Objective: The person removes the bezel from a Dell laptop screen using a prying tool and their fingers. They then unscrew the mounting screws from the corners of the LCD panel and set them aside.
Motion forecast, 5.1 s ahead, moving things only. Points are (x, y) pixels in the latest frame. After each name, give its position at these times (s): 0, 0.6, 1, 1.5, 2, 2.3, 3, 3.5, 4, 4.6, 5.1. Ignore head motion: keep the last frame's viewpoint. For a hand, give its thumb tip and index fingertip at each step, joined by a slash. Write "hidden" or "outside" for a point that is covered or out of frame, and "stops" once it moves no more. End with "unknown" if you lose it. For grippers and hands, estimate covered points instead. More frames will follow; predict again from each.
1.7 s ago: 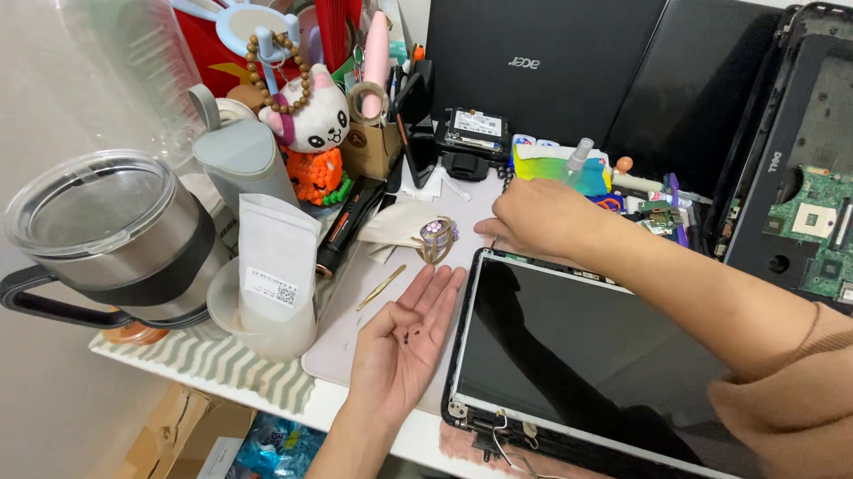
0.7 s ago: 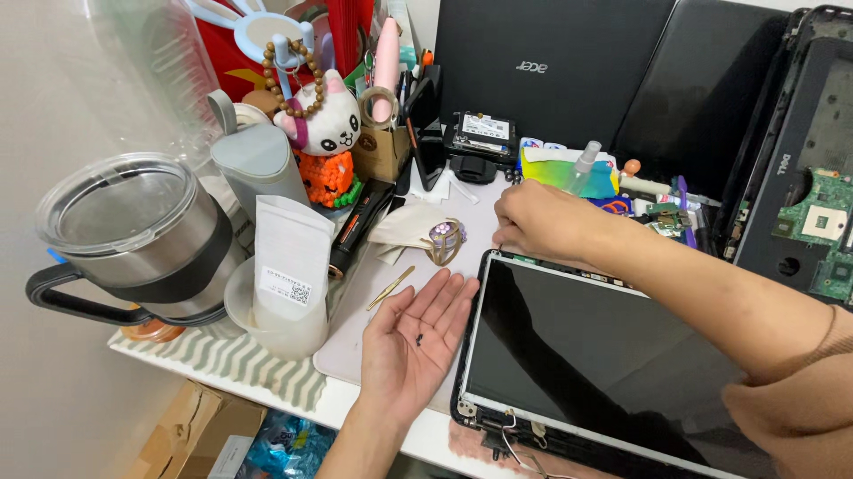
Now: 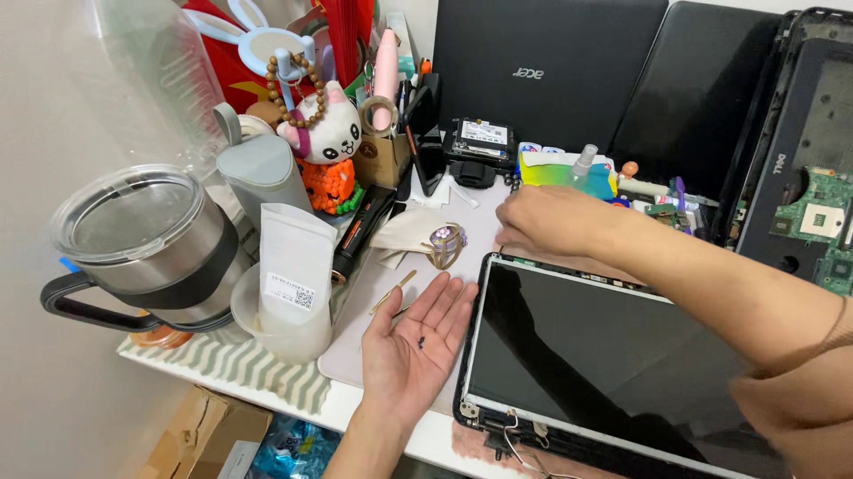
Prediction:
left hand: (402, 289)/(448, 279) (398, 289)/(447, 280) (397, 288)/(447, 279) (397, 287)/(448, 278) (392, 296)/(430, 292) (390, 289)/(438, 279) stops
right hand: (499, 238)/(524, 235) (495, 248)/(519, 237) (511, 238)/(511, 242) (503, 245)/(502, 250) (433, 324)/(429, 321) (470, 302)/(468, 314) (489, 387)/(510, 396) (482, 390)/(502, 395) (488, 389)/(508, 399) (478, 421)/(491, 424) (474, 402)/(497, 402)

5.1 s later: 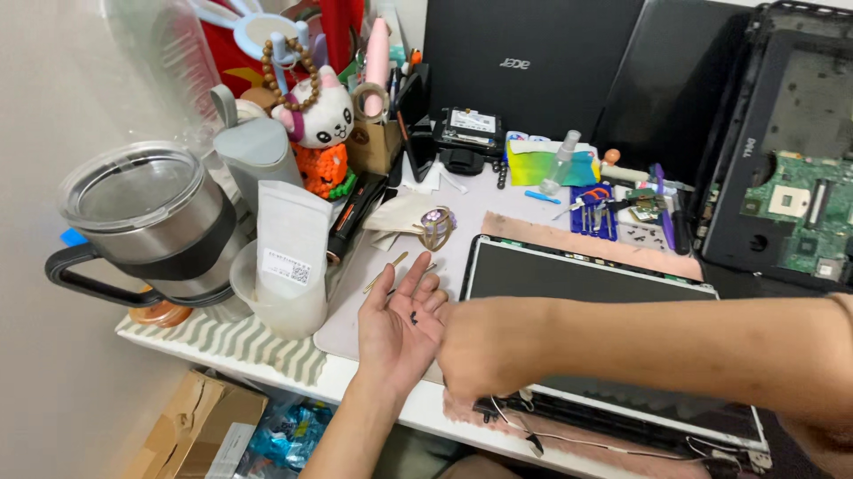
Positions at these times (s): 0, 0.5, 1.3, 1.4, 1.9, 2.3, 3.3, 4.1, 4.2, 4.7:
right hand: (464, 369)/(486, 369) (450, 372)/(470, 369) (475, 378)/(481, 388) (481, 381)/(486, 389) (443, 368)/(443, 357) (452, 382)/(481, 382) (451, 367)/(453, 344) (446, 332)/(475, 338) (446, 335)/(481, 342) (455, 360)/(485, 368)

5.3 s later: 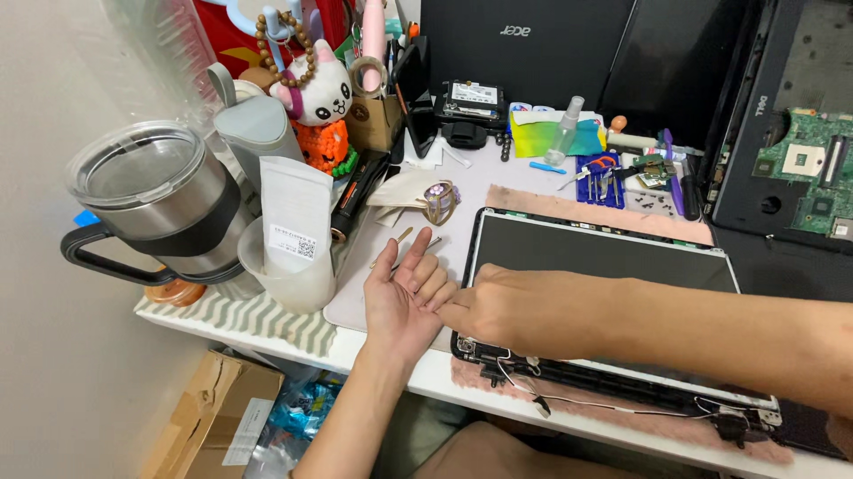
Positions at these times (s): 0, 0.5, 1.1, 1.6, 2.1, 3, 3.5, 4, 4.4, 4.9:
left hand: (391, 238)/(430, 229) (388, 240)/(428, 231) (390, 238)/(428, 231) (390, 238)/(428, 231) (444, 297)/(456, 299) (459, 348)/(460, 338) (455, 335)/(442, 338) (453, 330)/(438, 339) (450, 329)/(438, 341) (456, 340)/(438, 347)
right hand: (475, 333)/(478, 329) (476, 325)/(475, 324) (473, 324)/(489, 331) (461, 345)/(471, 321) (465, 340)/(470, 334) (485, 332)/(498, 331) (478, 332)/(492, 335) (480, 331)/(493, 334) (463, 320)/(499, 325) (472, 318)/(501, 323)

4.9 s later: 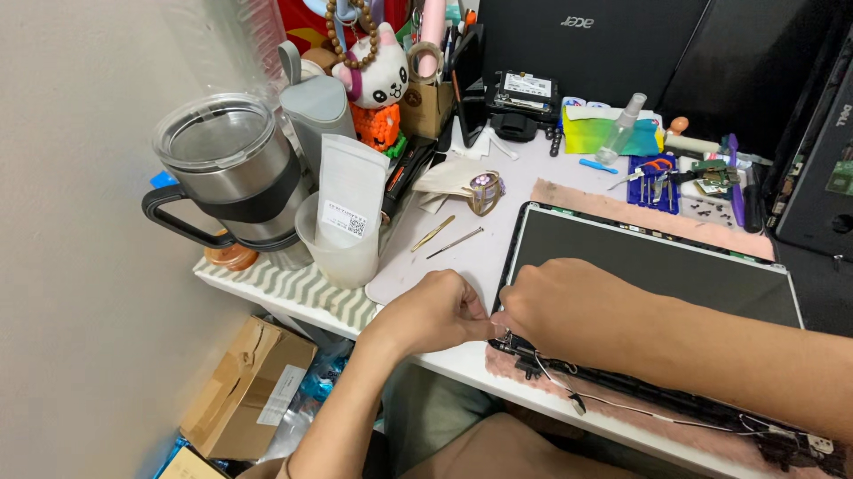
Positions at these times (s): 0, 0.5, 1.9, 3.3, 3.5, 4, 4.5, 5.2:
left hand: (495, 331)/(476, 336) (489, 299)/(475, 311) (458, 255)/(462, 252) (456, 239)/(468, 239) (457, 238)/(468, 238) (456, 238)/(467, 239) (457, 237)/(468, 239) (464, 240)/(463, 250)
right hand: (513, 311)/(541, 319) (514, 313)/(537, 333) (514, 322)/(531, 338) (500, 321)/(504, 326) (498, 321)/(506, 327) (500, 321)/(512, 327) (526, 326)/(539, 350) (536, 335)/(529, 368)

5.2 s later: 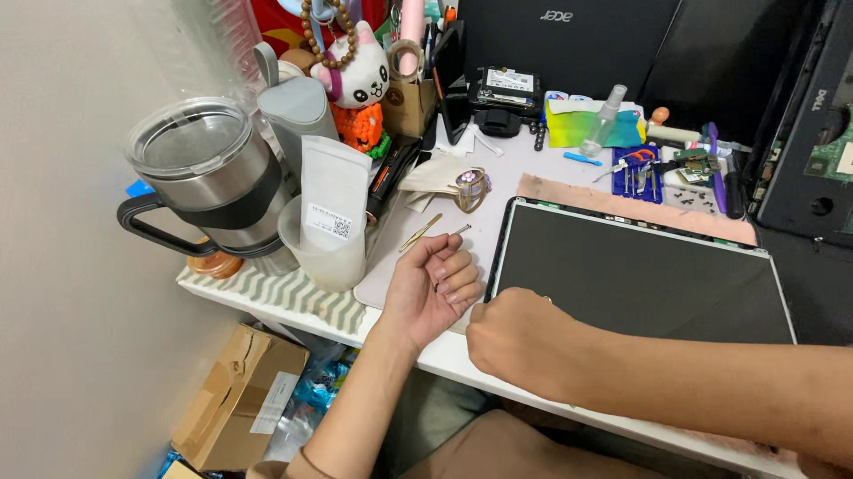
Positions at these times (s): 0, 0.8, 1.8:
left hand: (452, 238)/(452, 248) (437, 233)/(473, 225) (417, 231)/(472, 221)
right hand: (529, 330)/(522, 364) (460, 282)/(456, 282) (451, 289)/(452, 295)

